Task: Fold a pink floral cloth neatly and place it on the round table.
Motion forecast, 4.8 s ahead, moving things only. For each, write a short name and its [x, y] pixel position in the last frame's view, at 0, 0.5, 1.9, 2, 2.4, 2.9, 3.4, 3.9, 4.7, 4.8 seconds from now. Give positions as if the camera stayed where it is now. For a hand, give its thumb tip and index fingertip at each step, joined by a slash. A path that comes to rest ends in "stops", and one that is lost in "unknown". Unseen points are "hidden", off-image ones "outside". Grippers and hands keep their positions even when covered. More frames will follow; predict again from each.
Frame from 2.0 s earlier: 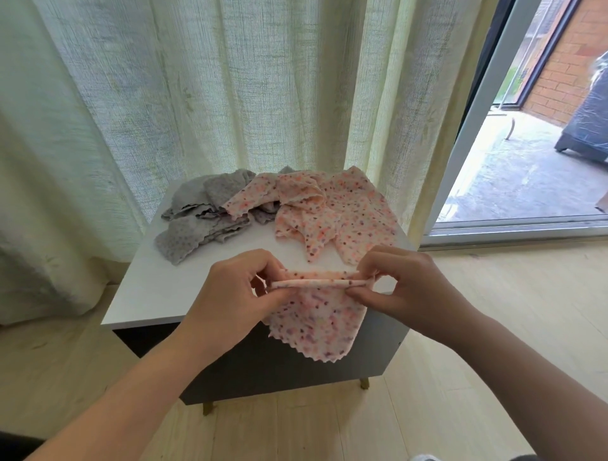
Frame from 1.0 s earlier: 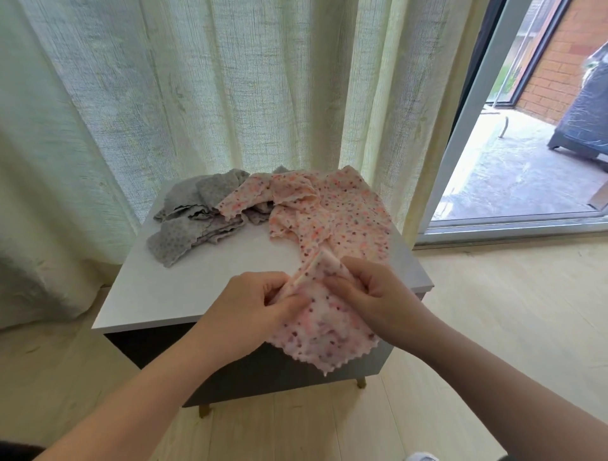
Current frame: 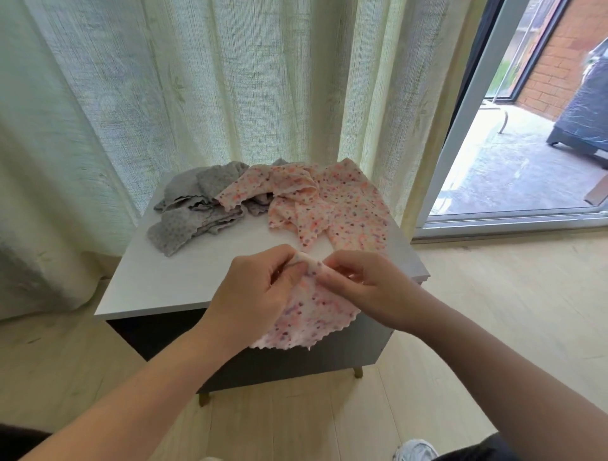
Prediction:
pink floral cloth: [308, 308] [309, 254] outside outside outside outside outside outside outside outside
left hand: [305, 262]/[299, 283] [282, 191]/[289, 210] outside outside outside outside outside outside outside outside
right hand: [315, 273]/[321, 286] [324, 217]/[331, 240] outside outside outside outside outside outside outside outside

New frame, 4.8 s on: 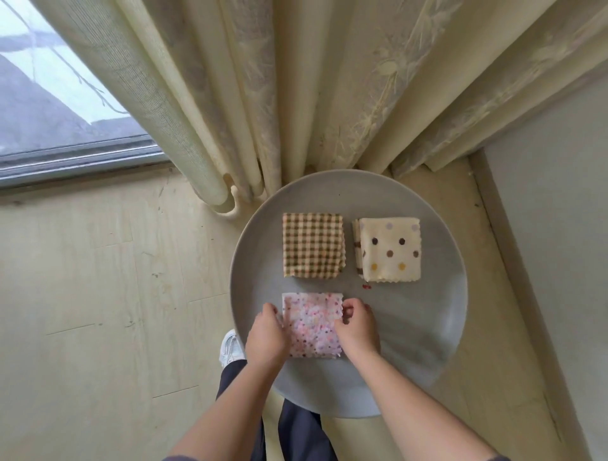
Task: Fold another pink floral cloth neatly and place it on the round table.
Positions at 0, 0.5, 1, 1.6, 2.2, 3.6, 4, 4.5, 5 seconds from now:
left hand: [279, 322]/[278, 317] [203, 397]/[204, 387] unknown
right hand: [338, 322]/[340, 309] [327, 356]/[315, 332] unknown

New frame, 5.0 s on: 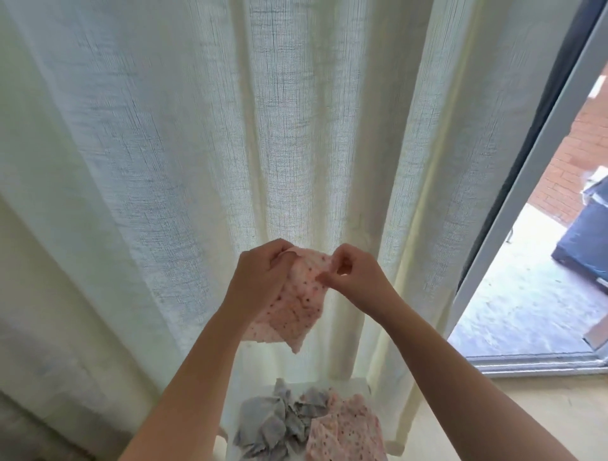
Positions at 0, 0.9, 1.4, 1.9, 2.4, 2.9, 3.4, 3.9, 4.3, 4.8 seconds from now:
pink floral cloth: [295, 299] [288, 312] [291, 302] [299, 290] [290, 273] [290, 280] [285, 305] [286, 320] [287, 341] [304, 347]
left hand: [291, 249]/[300, 259] [294, 242]/[304, 255] [265, 228]/[278, 240] [234, 265]/[249, 263] [259, 230]/[288, 232] [267, 239]/[273, 224] [256, 269]/[254, 255] [253, 273]/[260, 257] [237, 320]/[235, 315] [249, 346]/[253, 343]
right hand: [321, 279]/[333, 273] [303, 286]/[315, 259] [321, 302]/[327, 311] [349, 262]/[343, 264] [338, 280]/[335, 300] [301, 301]/[291, 313] [317, 313]/[318, 301] [320, 313]/[325, 327] [336, 312]/[338, 307] [353, 314]/[351, 310]

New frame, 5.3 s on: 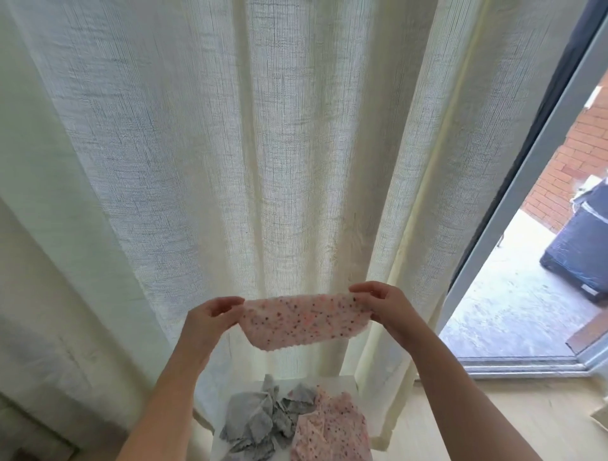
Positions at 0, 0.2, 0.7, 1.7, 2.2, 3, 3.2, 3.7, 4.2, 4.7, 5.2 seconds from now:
pink floral cloth: [303, 319] [298, 300] [285, 295] [321, 292] [294, 318] [280, 316] [277, 308] [296, 292] [294, 265] [306, 300] [295, 316]
left hand: [243, 311]/[243, 302] [238, 288]/[239, 272] [268, 240]/[287, 245] [301, 287]/[296, 291] [298, 271]/[299, 263] [282, 274]/[272, 268] [274, 261]/[263, 256] [274, 255]/[269, 253] [284, 222]/[280, 221] [290, 281]/[293, 282] [280, 299]/[275, 293]
right hand: [356, 301]/[348, 294] [351, 283]/[350, 277] [316, 297]/[317, 268] [337, 249]/[335, 265] [330, 264]/[329, 265] [314, 283]/[328, 287] [317, 272]/[334, 275] [321, 248]/[334, 244] [320, 213]/[314, 211] [314, 255]/[302, 265] [308, 304]/[308, 294]

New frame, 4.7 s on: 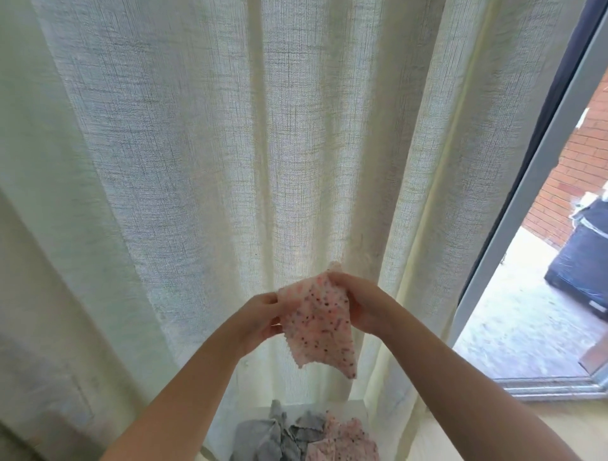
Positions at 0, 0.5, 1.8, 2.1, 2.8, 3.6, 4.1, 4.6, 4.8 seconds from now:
pink floral cloth: [318, 320] [306, 337] [325, 358] [332, 355] [328, 351] [327, 355] [321, 342] [324, 327] [317, 334]
left hand: [302, 302]/[304, 303] [292, 320]/[286, 314] [305, 340]/[306, 329] [309, 343]/[310, 335] [310, 330]/[317, 322] [299, 342]/[300, 334] [297, 338]/[297, 328] [296, 307]/[294, 322] [296, 314]/[293, 339]
right hand: [325, 276]/[312, 286] [319, 325]/[319, 315] [320, 339]/[335, 331] [321, 337]/[344, 329] [342, 342]/[348, 336] [330, 343]/[345, 346] [334, 323]/[350, 327] [349, 296]/[342, 299] [347, 294]/[341, 300]

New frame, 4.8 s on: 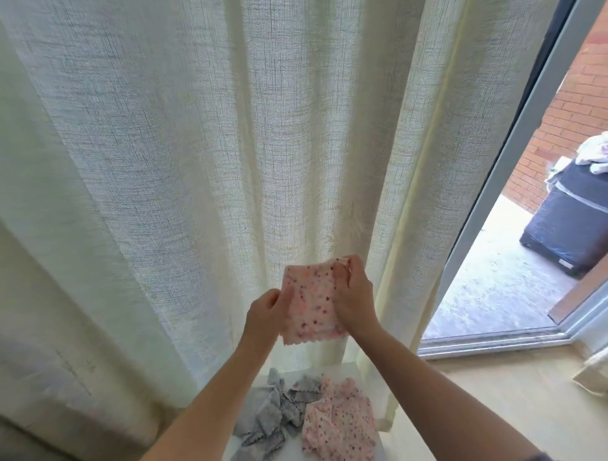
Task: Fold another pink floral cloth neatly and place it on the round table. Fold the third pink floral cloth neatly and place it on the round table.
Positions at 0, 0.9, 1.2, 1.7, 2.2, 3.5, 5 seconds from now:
pink floral cloth: [313, 301] [385, 333] [525, 356] outside outside outside outside
left hand: [291, 284]/[290, 308] [378, 294]/[375, 310] [489, 317]/[497, 333] outside outside outside outside
right hand: [341, 261]/[335, 267] [394, 307]/[391, 309] [528, 322]/[531, 326] outside outside outside outside

